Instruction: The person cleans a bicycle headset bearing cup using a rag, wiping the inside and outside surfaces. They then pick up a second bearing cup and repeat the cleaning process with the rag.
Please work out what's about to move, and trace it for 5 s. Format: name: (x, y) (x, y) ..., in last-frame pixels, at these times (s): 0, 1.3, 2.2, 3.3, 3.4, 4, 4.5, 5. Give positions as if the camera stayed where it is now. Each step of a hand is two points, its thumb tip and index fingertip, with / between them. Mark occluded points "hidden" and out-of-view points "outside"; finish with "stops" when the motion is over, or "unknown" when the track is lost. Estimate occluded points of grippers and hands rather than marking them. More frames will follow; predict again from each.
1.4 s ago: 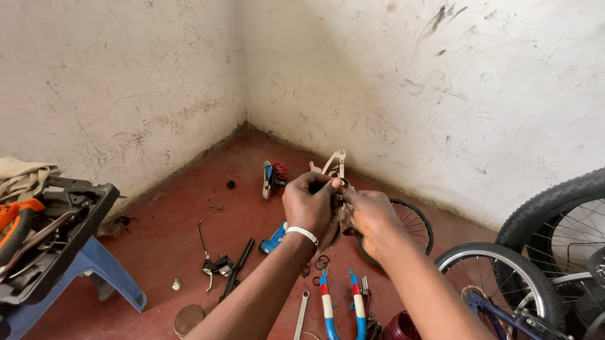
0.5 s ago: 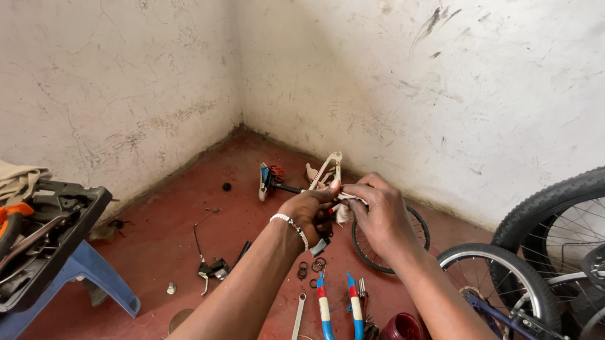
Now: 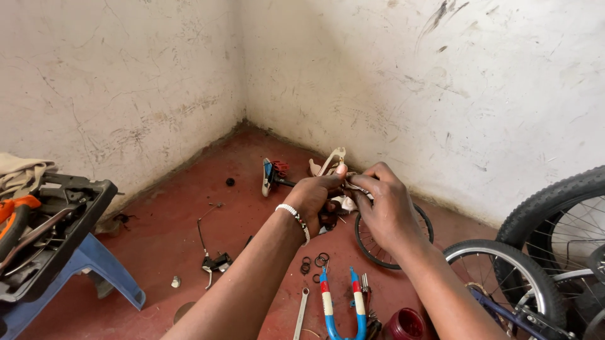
stained white rag: (348, 198) (370, 187) (353, 232) (348, 224) (349, 224) (361, 192) (346, 226) (360, 201)
left hand: (351, 165)/(341, 183) (363, 176)/(364, 189) (351, 163)/(356, 183) (357, 188)/(351, 183) (362, 192)/(357, 181) (354, 167)/(356, 192) (365, 178)/(371, 173) (337, 162)/(339, 178)
right hand: (355, 190)/(350, 180) (368, 189)/(362, 174) (351, 188)/(353, 195) (348, 201)/(335, 205) (352, 200)/(343, 199) (356, 189)/(355, 174) (363, 192)/(363, 195) (361, 176)/(358, 180)

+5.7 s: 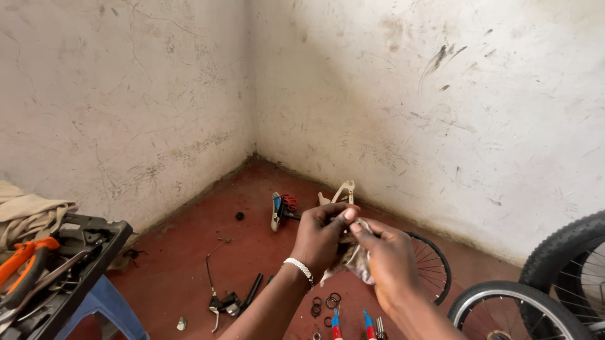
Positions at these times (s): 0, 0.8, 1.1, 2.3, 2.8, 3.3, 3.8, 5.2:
stained white rag: (354, 257) (366, 239) (381, 224) (377, 258) (378, 260) (377, 265) (376, 270) (373, 289)
black headset bearing ring: hidden hidden hidden (358, 221) (354, 232) (353, 238) hidden hidden
left hand: (355, 211)/(360, 210) (348, 188)/(363, 206) (373, 203)/(348, 229) (358, 208)/(356, 208) (343, 200)/(347, 211) (336, 198)/(345, 210) (331, 196)/(342, 207) (325, 191)/(337, 203)
right hand: (354, 228)/(346, 219) (374, 213)/(372, 203) (376, 222)/(378, 211) (361, 204)/(361, 206) (354, 234)/(357, 221) (360, 239)/(359, 226) (359, 234)/(360, 230) (342, 248)/(344, 248)

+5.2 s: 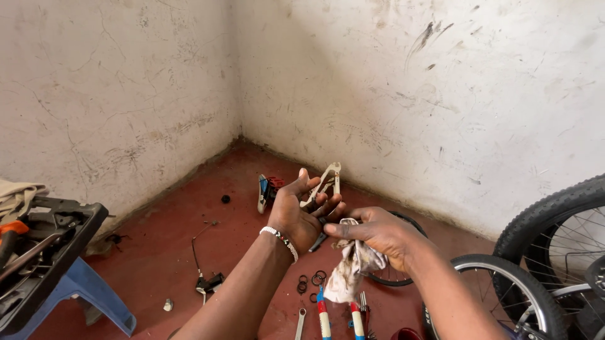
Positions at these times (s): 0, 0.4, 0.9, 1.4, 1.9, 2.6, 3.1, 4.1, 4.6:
stained white rag: (353, 264) (350, 256) (357, 230) (354, 211) (344, 212) (351, 216) (344, 206) (343, 210) (356, 211)
black headset bearing ring: hidden (324, 217) (330, 203) (337, 195) (328, 202) (343, 201) hidden hidden (333, 185)
left hand: (306, 170)/(318, 182) (307, 165)/(326, 172) (322, 180)/(327, 183) (338, 193)/(334, 192) (338, 210)/(344, 205) (349, 204)/(348, 196) (342, 192)/(342, 187) (335, 193)/(334, 191) (333, 181)/(336, 188)
right hand: (322, 225)/(325, 226) (319, 230)/(324, 222) (335, 203)/(342, 187) (347, 197)/(348, 183) (352, 195)/(349, 197) (356, 192)/(353, 199) (343, 187)/(341, 185) (333, 197)/(341, 194) (356, 185)/(357, 185)

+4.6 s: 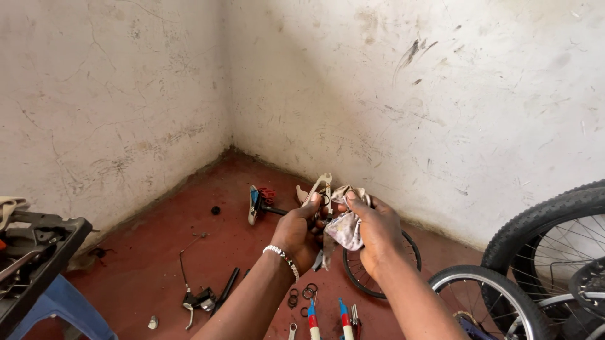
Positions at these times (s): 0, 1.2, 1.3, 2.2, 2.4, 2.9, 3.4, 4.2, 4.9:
stained white rag: (346, 225) (333, 237) (334, 236) (335, 239) (336, 242) (340, 268) (332, 279) (337, 265) (344, 248)
black headset bearing ring: (323, 199) hidden hidden (321, 206) (324, 208) (329, 211) (299, 197) hidden hidden
black headset bearing cup: hidden hidden hidden hidden hidden hidden hidden (314, 229) (331, 200)
left hand: (323, 195)/(326, 202) (331, 207)/(329, 217) (327, 212)/(325, 220) (322, 200)/(329, 204) (314, 202)/(322, 205) (327, 208)/(325, 207) (303, 200)/(308, 186) (295, 188)/(300, 183) (328, 206)/(333, 207)
right hand: (346, 199)/(347, 199) (324, 202)/(331, 209) (311, 202)/(322, 208) (325, 196)/(326, 210) (336, 193)/(329, 209) (341, 200)/(338, 229) (315, 244)/(306, 225) (309, 239)/(314, 224) (325, 214)/(338, 192)

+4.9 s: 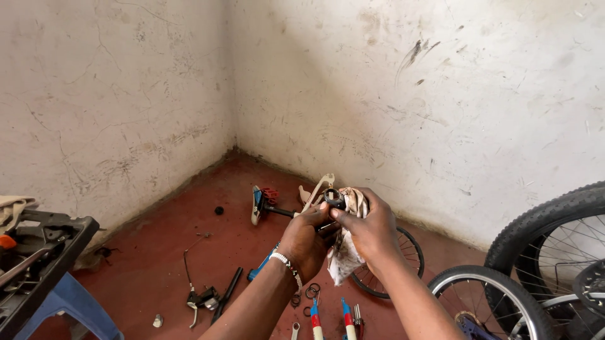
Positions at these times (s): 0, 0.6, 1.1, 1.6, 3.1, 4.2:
stained white rag: (347, 246) (349, 244) (336, 257) (332, 255) (349, 261) (336, 261)
black headset bearing cup: (334, 198) (329, 199) (326, 223) (330, 224) (326, 214) (326, 198)
left hand: (330, 205)/(335, 206) (328, 200)/(331, 203) (333, 210)/(338, 213) (327, 209)/(334, 216) (322, 202)/(331, 216) (324, 192)/(320, 207)
right hand: (328, 213)/(340, 191) (357, 191)/(350, 201) (320, 207)/(331, 200) (340, 199)/(335, 212) (326, 199)/(334, 206) (329, 206)/(327, 200)

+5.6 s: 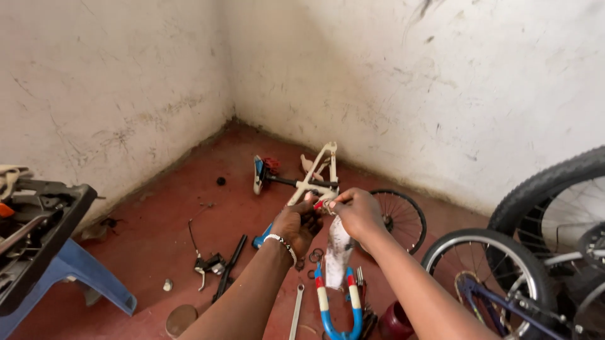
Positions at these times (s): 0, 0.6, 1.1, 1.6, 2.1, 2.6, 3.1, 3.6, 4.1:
stained white rag: (337, 246) (308, 325) (308, 325) (308, 325) (308, 325) (308, 325) hidden hidden hidden
black headset bearing cup: (313, 197) (344, 252) (348, 266) (352, 267) (344, 251) (330, 224) (302, 169) (298, 172) (295, 166)
red folding bike multi-tool: (361, 284) (357, 279) (355, 277) (363, 274) (349, 229) (313, 212) (314, 196) (308, 189) (300, 184)
left hand: (315, 196)/(315, 204) (343, 246)/(343, 260) (352, 269)/(355, 276) (353, 267)/(357, 276) (327, 216)/(330, 226) (315, 181)/(305, 188) (303, 163)/(297, 170) (297, 168)/(295, 178) (295, 164)/(290, 172)
right hand: (333, 206)/(335, 205) (343, 279)/(348, 282) (356, 282)/(366, 289) (366, 275)/(374, 282) (348, 238)/(360, 233) (319, 191)/(312, 216) (318, 175)/(308, 187) (319, 177)/(314, 172) (314, 174)/(313, 173)

